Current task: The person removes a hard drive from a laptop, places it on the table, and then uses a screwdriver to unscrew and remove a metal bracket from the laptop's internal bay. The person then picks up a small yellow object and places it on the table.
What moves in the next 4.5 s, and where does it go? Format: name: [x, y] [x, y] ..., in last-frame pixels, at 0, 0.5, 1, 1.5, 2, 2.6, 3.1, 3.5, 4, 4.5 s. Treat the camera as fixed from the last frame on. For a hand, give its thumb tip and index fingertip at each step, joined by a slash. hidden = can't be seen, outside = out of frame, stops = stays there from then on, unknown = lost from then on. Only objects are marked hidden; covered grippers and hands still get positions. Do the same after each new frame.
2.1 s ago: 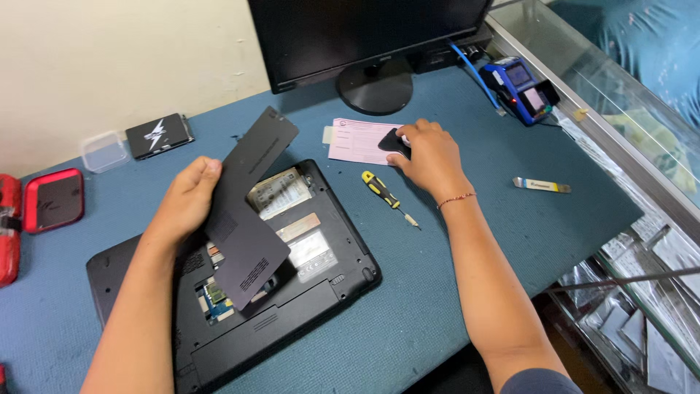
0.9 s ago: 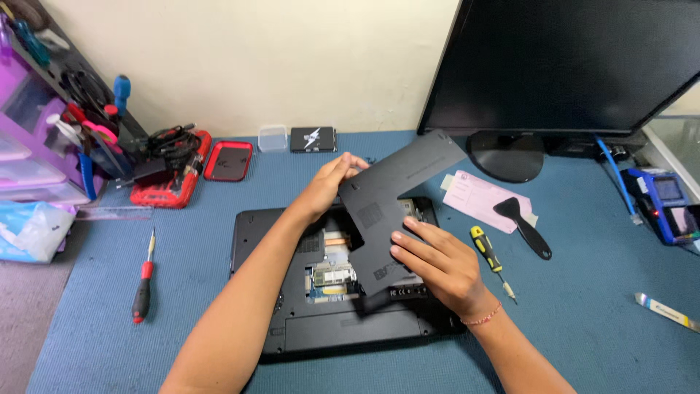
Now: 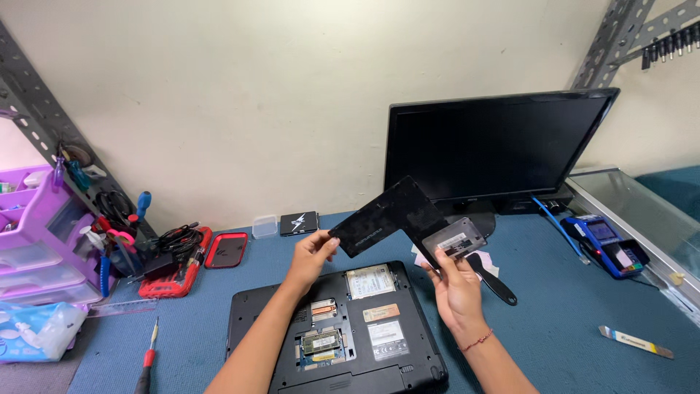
black L-shaped laptop cover panel: [407, 212] [398, 220] [413, 221] [413, 229] [465, 227] [499, 233] [491, 242] [482, 245] [478, 240] [478, 240]
left hand: [336, 241]/[339, 240] [326, 236]/[330, 233] [343, 242]/[346, 236] [348, 250]/[347, 236] [380, 270]/[377, 237] [365, 258]/[363, 235] [365, 256]/[363, 236] [366, 256]/[364, 236] [348, 243]/[353, 234] [340, 238]/[338, 234]
right hand: [439, 254]/[442, 246] [445, 248]/[444, 243] [472, 240]/[472, 233] [469, 247]/[467, 241] [527, 236]/[525, 230] [561, 248]/[556, 244] [545, 254]/[540, 252] [532, 260]/[547, 260] [489, 259]/[483, 256] [446, 297]/[458, 292]

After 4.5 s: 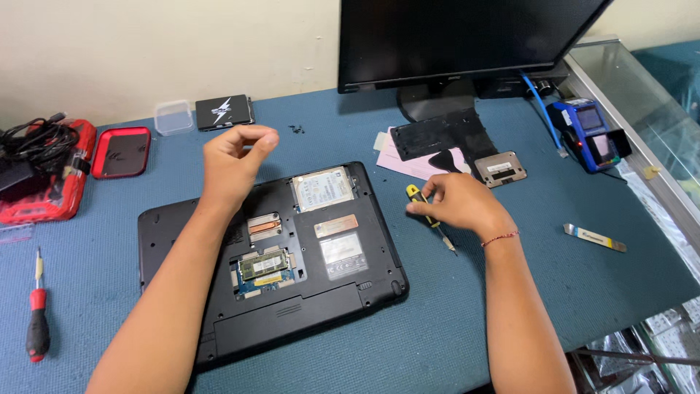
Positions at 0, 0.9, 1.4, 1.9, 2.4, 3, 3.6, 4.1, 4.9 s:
yellow and black screwdriver: [427, 212] [414, 171] [402, 188] [389, 178] stops
left hand: [276, 137]/[272, 131] [282, 173]/[290, 169] [294, 186]/[296, 176] [297, 184]/[298, 178] [301, 185]/[299, 178] [303, 185]/[300, 177] [307, 184]/[299, 179] [311, 179]/[301, 177] [320, 202]/[290, 185]
right hand: [413, 209]/[426, 201] [408, 175]/[417, 158] [397, 191]/[401, 172] [343, 209]/[340, 177] [331, 220]/[323, 197] [337, 220]/[324, 195] [351, 217]/[334, 195] stops

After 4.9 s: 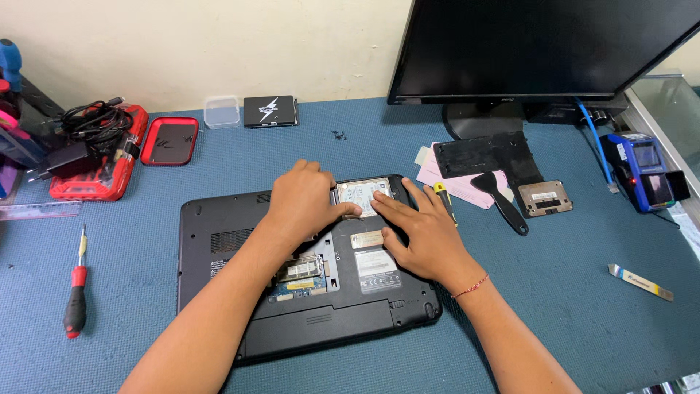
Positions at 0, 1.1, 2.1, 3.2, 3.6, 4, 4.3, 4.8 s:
left hand: [358, 213]/[329, 191] [325, 186]/[326, 189] [337, 182]/[337, 189] [321, 168]/[326, 167] [325, 171]/[327, 170] [329, 185]/[344, 172] [328, 183]/[342, 176] [323, 178]/[339, 170]
right hand: [387, 231]/[374, 205] [383, 226]/[379, 191] [384, 222]/[385, 187] [352, 224]/[343, 212] [349, 219]/[342, 209] [345, 216]/[338, 188] [348, 223]/[349, 160] [341, 221]/[345, 167]

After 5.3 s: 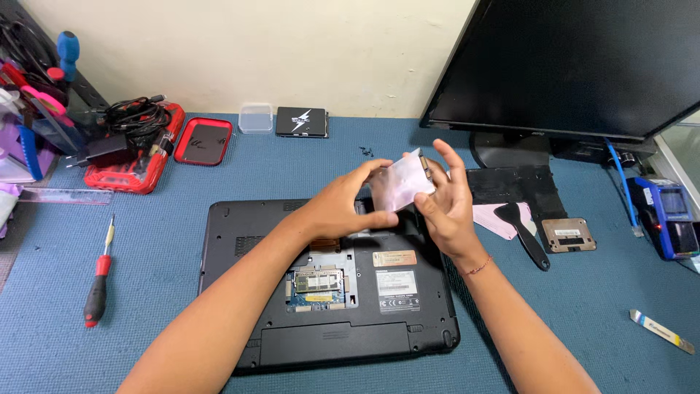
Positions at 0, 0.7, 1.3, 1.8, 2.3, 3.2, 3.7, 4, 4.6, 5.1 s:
silver laptop hard drive: [401, 183] [394, 183] [349, 145] [308, 123] [313, 132] [307, 154] [308, 153] [310, 152] [310, 153] [319, 160]
left hand: [396, 222]/[389, 161] [380, 218]/[391, 156] [341, 148]/[341, 164] [314, 142]/[311, 135] [303, 147]/[306, 130] [309, 177]/[293, 138] [311, 179]/[291, 132] [307, 171]/[295, 140] [309, 176]/[297, 138] [315, 180]/[300, 140]
right hand: [414, 193]/[438, 140] [403, 205]/[437, 143] [401, 193]/[419, 155] [398, 198]/[407, 162] [399, 198]/[406, 165] [400, 198]/[404, 168] stops

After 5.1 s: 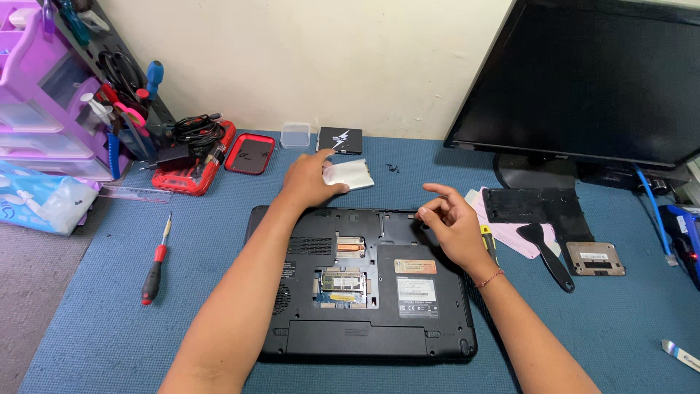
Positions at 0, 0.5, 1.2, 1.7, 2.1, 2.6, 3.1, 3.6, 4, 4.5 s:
yellow and black screwdriver: [489, 242] [489, 242] [498, 249] [506, 220] [455, 257] [439, 256] [456, 257] [464, 249] [458, 234] [405, 230]
red and black screwdriver: [157, 264] [157, 264] [157, 264] [157, 264] [157, 264] [157, 264] [166, 245] [174, 227] [180, 213] [306, 212]
left hand: [344, 191]/[332, 155] [342, 176]/[332, 143] [383, 189]/[383, 157] [374, 184]/[374, 156] [366, 203]/[368, 175] [291, 202]/[287, 171] [190, 238]/[170, 235] [173, 239]/[174, 228] [187, 223]/[184, 227] [303, 214]/[304, 211]
right hand: [423, 211]/[425, 184] [426, 217]/[425, 198] [490, 254]/[516, 271] [486, 230]/[489, 210] [443, 256]/[446, 232] [436, 254]/[435, 250] [448, 246]/[448, 249] [453, 230]/[452, 238] [463, 225]/[454, 229] [394, 232]/[395, 229]

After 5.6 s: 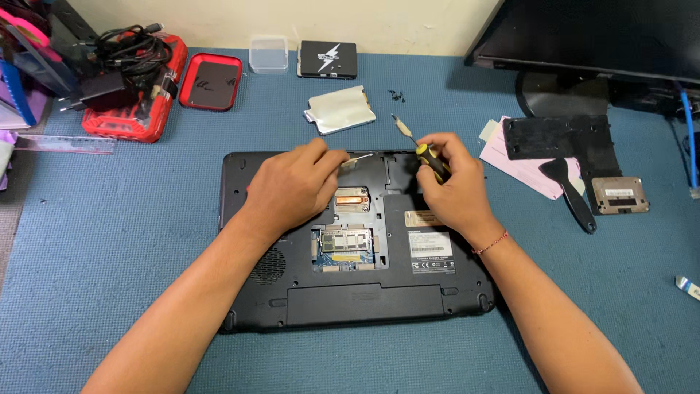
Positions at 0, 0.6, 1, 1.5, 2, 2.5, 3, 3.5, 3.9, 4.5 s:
yellow and black screwdriver: [431, 160] [410, 165] [394, 180] [422, 149] [428, 148] [420, 152] [395, 168] [406, 161] [407, 163] [398, 172]
red and black screwdriver: [343, 164] [302, 162] [301, 163] [302, 167] [301, 167] [306, 160] [305, 162] [339, 157] stops
left hand: [332, 164]/[338, 162] [335, 160]/[340, 156] [332, 162]/[329, 165] [331, 164]/[329, 166] [334, 164]/[332, 162] [334, 161]/[342, 153] [332, 157]/[343, 152] [329, 159]/[326, 169] stops
right hand: [427, 167]/[421, 147] [409, 170]/[400, 148] [398, 179]/[383, 166] [423, 157]/[418, 131] [426, 151]/[424, 125] [417, 156]/[414, 130] [397, 174]/[386, 154] [411, 169]/[402, 145] [420, 164]/[397, 150] [385, 180]/[384, 150]

